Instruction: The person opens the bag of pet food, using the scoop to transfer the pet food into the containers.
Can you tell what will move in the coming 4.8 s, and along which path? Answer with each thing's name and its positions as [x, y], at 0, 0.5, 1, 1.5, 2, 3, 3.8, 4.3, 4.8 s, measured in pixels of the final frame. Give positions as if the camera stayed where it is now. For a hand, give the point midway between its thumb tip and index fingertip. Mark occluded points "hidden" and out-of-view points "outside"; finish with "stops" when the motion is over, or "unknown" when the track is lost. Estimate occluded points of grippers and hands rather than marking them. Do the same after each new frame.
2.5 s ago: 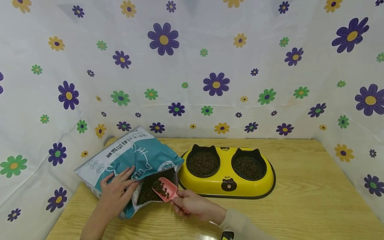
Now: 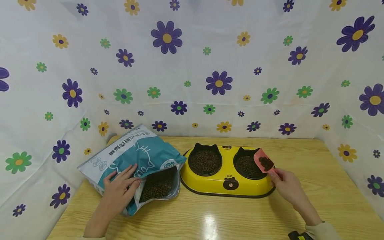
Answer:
pink plastic scoop: [265, 163] [266, 162] [264, 160] [261, 161] [242, 168] [189, 188] [174, 190] [171, 187] [167, 189]
right hand: [258, 171] [260, 171] [260, 170] [255, 171] [238, 175] [193, 192] [175, 190] [173, 185] [168, 189]

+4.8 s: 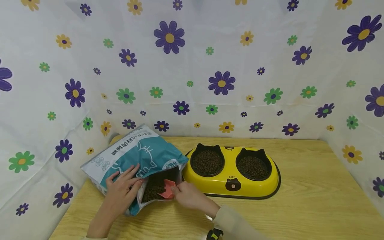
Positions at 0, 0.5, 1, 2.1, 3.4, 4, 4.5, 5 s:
pink plastic scoop: [169, 190] [170, 189] [168, 188] [216, 170] [267, 163] [264, 162] [242, 170] [187, 187]
right hand: [170, 189] [170, 193] [168, 194] [213, 179] [262, 170] [259, 169] [238, 176] [192, 191]

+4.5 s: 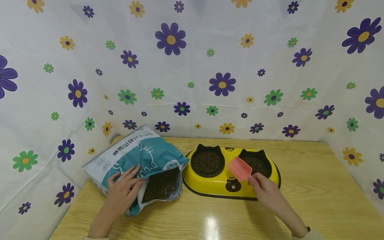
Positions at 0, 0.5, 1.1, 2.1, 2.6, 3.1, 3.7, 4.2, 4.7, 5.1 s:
pink plastic scoop: [242, 171] [187, 188] [175, 193] [167, 191] [165, 190] [164, 188] [171, 182] [189, 167] [226, 163] [253, 165]
right hand: [238, 177] [193, 192] [179, 188] [169, 192] [167, 192] [169, 191] [178, 187] [195, 177] [226, 173] [249, 172]

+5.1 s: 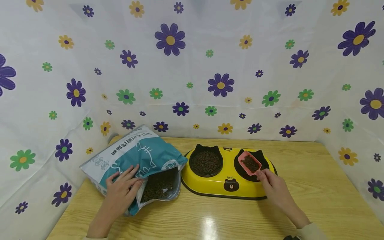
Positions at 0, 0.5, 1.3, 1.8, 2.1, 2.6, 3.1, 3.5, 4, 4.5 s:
pink plastic scoop: [251, 165] [262, 164] [268, 162] [269, 161] [254, 163] [206, 181] [184, 188] [176, 192] [169, 192] [163, 192]
right hand: [247, 171] [257, 170] [261, 171] [262, 170] [249, 172] [210, 188] [189, 190] [179, 191] [172, 189] [165, 193]

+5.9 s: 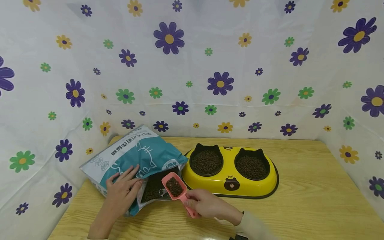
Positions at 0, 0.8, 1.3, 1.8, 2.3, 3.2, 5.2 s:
pink plastic scoop: [176, 189] [230, 176] [256, 170] [264, 163] [264, 161] [271, 162] [296, 176]
right hand: [180, 199] [230, 183] [252, 180] [258, 173] [259, 173] [267, 171] [275, 184]

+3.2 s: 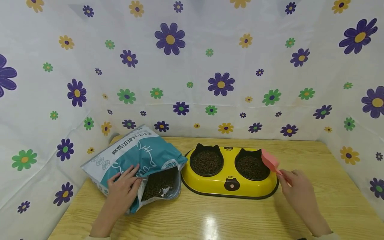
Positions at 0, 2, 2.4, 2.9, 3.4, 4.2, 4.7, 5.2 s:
pink plastic scoop: [271, 162] [297, 176] [302, 184] stops
teal and white pet food bag: [134, 168] [136, 168] [135, 168] [134, 168] [133, 163] [116, 150] stops
left hand: [140, 176] [143, 201] [143, 202] [140, 202] [134, 193] [72, 126] [71, 130] [116, 117]
right hand: [267, 171] [275, 185] [207, 164] [180, 160] [174, 156] [147, 107] [145, 108] [134, 112]

